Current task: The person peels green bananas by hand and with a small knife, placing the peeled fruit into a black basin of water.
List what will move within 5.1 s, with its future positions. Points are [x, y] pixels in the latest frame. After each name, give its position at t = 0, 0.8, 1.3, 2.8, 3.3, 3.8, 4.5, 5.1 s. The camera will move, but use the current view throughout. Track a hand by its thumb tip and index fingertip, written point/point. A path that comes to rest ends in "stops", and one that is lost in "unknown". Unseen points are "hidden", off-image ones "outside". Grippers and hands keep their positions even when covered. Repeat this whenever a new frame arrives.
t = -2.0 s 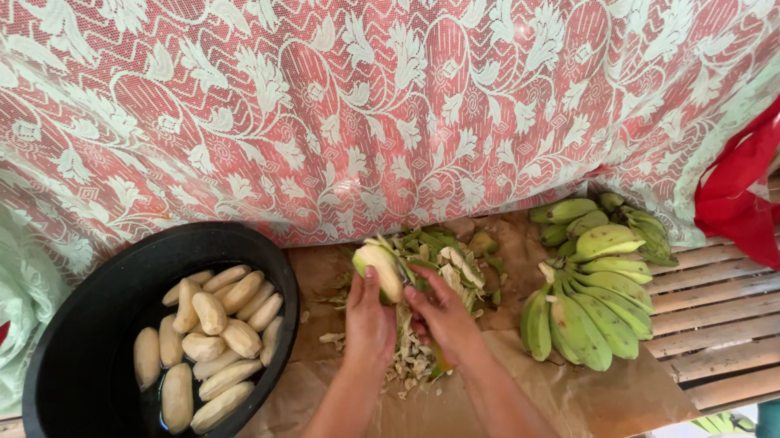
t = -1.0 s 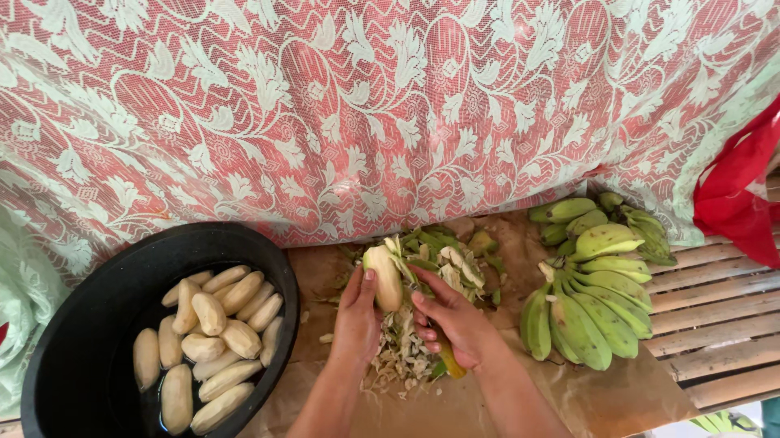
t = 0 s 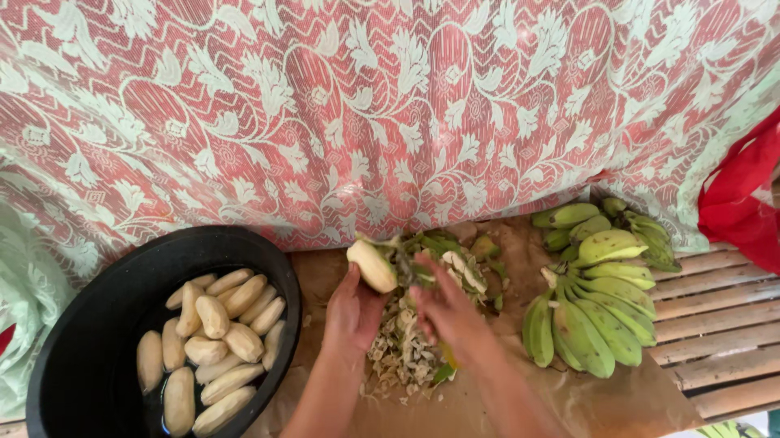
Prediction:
single green banana: [374, 265] [376, 274] [382, 278] [389, 288] [396, 292] [388, 292] [376, 286] [375, 289]
small yellow-handled knife: [428, 311] [421, 336] [428, 341] [442, 342] [442, 343] [437, 328] [414, 342] [424, 337]
left hand: [351, 264]/[368, 250] [356, 271]/[373, 262] [362, 279]/[371, 264] [371, 280]/[378, 266] [387, 292]/[388, 270] [369, 285]/[386, 265] [370, 285]/[376, 263] [380, 291]/[367, 264]
right hand: [411, 294]/[418, 261] [405, 318]/[404, 280] [414, 309]/[407, 282] [425, 311]/[420, 282] [426, 306]/[420, 276] [427, 288]/[414, 268] [397, 313]/[395, 289] [406, 301]/[394, 287]

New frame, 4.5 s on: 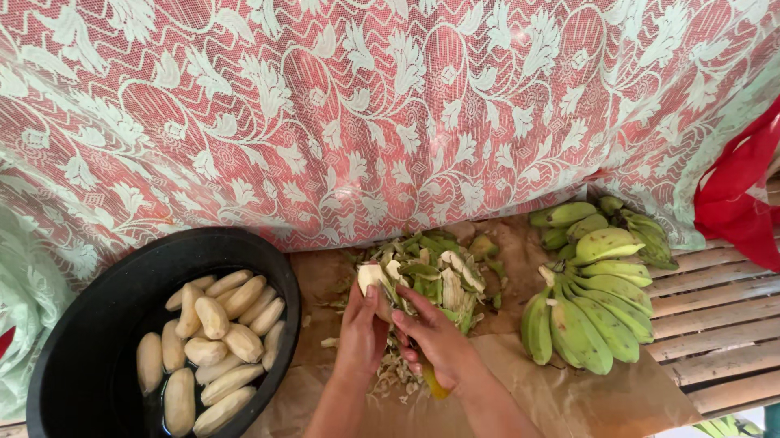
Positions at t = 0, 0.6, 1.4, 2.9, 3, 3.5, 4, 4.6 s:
single green banana: [375, 288] [375, 291] [366, 286] [383, 304] [383, 304] [385, 308] stops
small yellow-handled knife: [414, 344] [424, 340] [409, 331] [437, 366] [437, 370] [440, 366] [420, 346] [431, 352]
left hand: [370, 288]/[375, 265] [379, 293]/[367, 266] [351, 279]/[364, 270] [374, 303]/[382, 276] [371, 303]/[380, 275] [375, 309]/[382, 279] [380, 303]/[381, 281] [383, 310]/[379, 284]
right hand: [397, 316]/[395, 291] [406, 304]/[394, 289] [385, 331]/[382, 281] [414, 338]/[400, 304] [413, 344]/[402, 305] [427, 330]/[407, 302] [402, 322]/[400, 290] [414, 324]/[406, 296]

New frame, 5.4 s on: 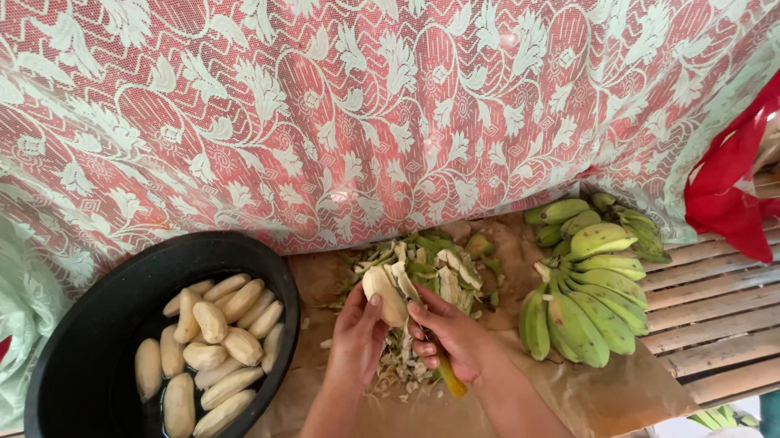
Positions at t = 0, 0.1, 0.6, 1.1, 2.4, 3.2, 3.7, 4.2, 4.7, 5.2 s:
single green banana: [384, 297] [383, 292] [381, 300] [386, 296] [374, 283] [384, 293] [367, 295] [383, 307] [378, 311] [378, 324]
small yellow-handled knife: [431, 342] [429, 346] [428, 352] [446, 348] [425, 345] [427, 345] [450, 312] [418, 317] [424, 320] [432, 318]
left hand: [374, 295]/[379, 275] [376, 293]/[375, 272] [377, 304]/[370, 278] [376, 298]/[378, 271] [364, 287]/[367, 264] [371, 292]/[382, 269] [350, 292]/[364, 272] [371, 300]/[379, 278] [364, 299]/[383, 284] [366, 308]/[386, 297]
right hand: [415, 306]/[405, 284] [409, 315]/[404, 286] [411, 316]/[403, 293] [428, 313]/[411, 297] [409, 331]/[408, 287] [408, 328]/[402, 287] [431, 291]/[432, 256] [398, 311]/[394, 276] [404, 320]/[407, 268] [412, 323]/[410, 274]

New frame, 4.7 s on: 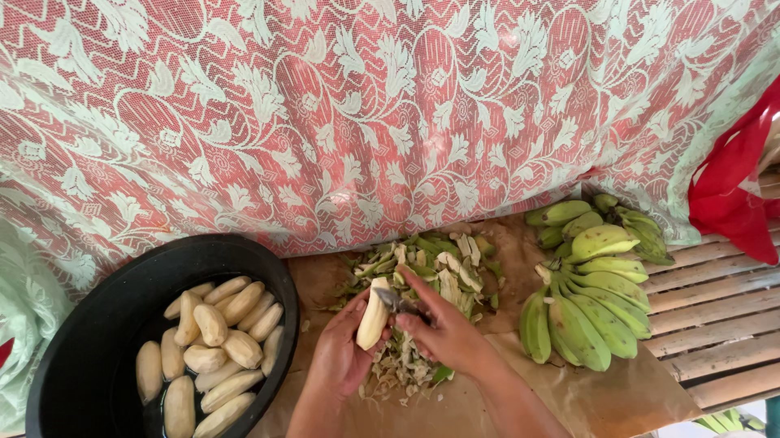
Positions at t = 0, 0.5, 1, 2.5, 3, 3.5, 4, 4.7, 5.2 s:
single green banana: [374, 314] [375, 327] [376, 332] [374, 313] [376, 314] [381, 320] [386, 338] [386, 342] [387, 333]
small yellow-handled knife: [419, 322] [428, 321] [433, 328] [414, 342] [438, 342] [423, 331] [425, 331] [435, 335] [449, 347]
left hand: [360, 302]/[379, 287] [363, 311]/[383, 300] [365, 317]/[385, 305] [358, 304]/[370, 292] [356, 304]/[378, 295] [361, 309]/[380, 294] [366, 325]/[387, 313] [370, 324]/[389, 318] [360, 316]/[388, 316]
right hand: [399, 323]/[403, 271] [408, 326]/[406, 276] [414, 326]/[401, 292] [390, 348]/[388, 305] [419, 312]/[410, 285] [403, 335]/[404, 286] [411, 342]/[402, 294] [415, 336]/[403, 308] [434, 306]/[414, 291]

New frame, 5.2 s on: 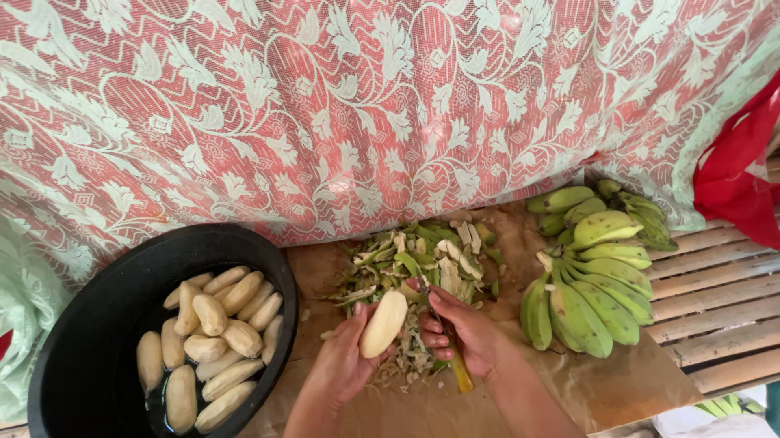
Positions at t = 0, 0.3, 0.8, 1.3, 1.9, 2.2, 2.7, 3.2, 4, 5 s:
single green banana: [384, 324] [374, 304] [380, 305] [385, 313] [378, 307] [376, 309] [386, 326] [367, 305] [376, 301] [371, 311]
small yellow-handled knife: [447, 337] [415, 336] [411, 342] [431, 307] [416, 327] [410, 351] [430, 321] [438, 343] [420, 353] [427, 329]
left hand: [357, 306]/[386, 307] [351, 296]/[378, 290] [358, 295]/[381, 287] [365, 299]/[386, 289] [355, 300]/[379, 290] [356, 296]/[383, 295] [367, 310]/[389, 306] [351, 300]/[362, 286] [360, 309]/[363, 295] [350, 303]/[370, 290]
right hand: [432, 296]/[412, 282] [393, 342]/[411, 286] [397, 354]/[406, 289] [412, 309]/[427, 260] [398, 335]/[406, 285] [394, 364]/[399, 302] [409, 325]/[421, 274] [423, 318]/[424, 298] [420, 310]/[411, 313] [411, 322]/[416, 298]

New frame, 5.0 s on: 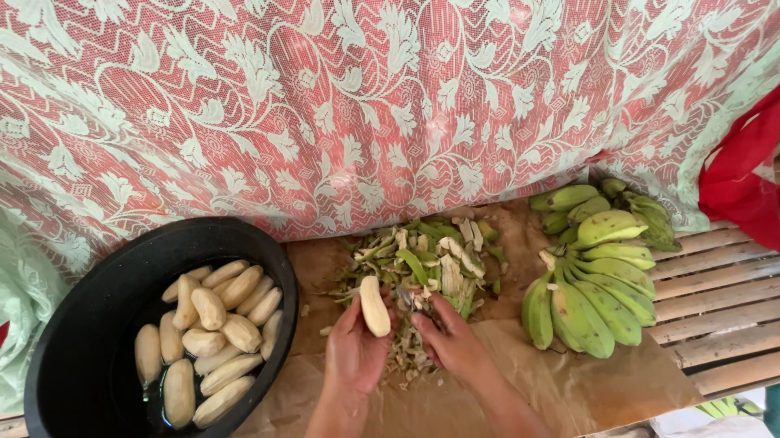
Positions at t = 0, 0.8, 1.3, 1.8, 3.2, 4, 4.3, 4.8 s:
single green banana: [374, 305] [384, 315] [388, 325] [391, 329] [388, 330] [383, 326] [381, 325] [379, 331]
small yellow-handled knife: [430, 325] [417, 349] [429, 334] [428, 321] [425, 320] [416, 342] [432, 319] [418, 345]
left hand: [353, 298]/[374, 285] [370, 303]/[381, 291] [374, 311]/[387, 298] [380, 314]/[392, 300] [370, 310]/[390, 300] [363, 312]/[383, 299] [363, 311]/[385, 301] [360, 319]/[379, 310]
right hand: [414, 317]/[420, 293] [400, 360]/[402, 304] [410, 345]/[420, 284] [410, 329]/[411, 287] [403, 325]/[400, 287] [398, 347]/[397, 292] [414, 330]/[413, 291] [402, 357]/[397, 295]

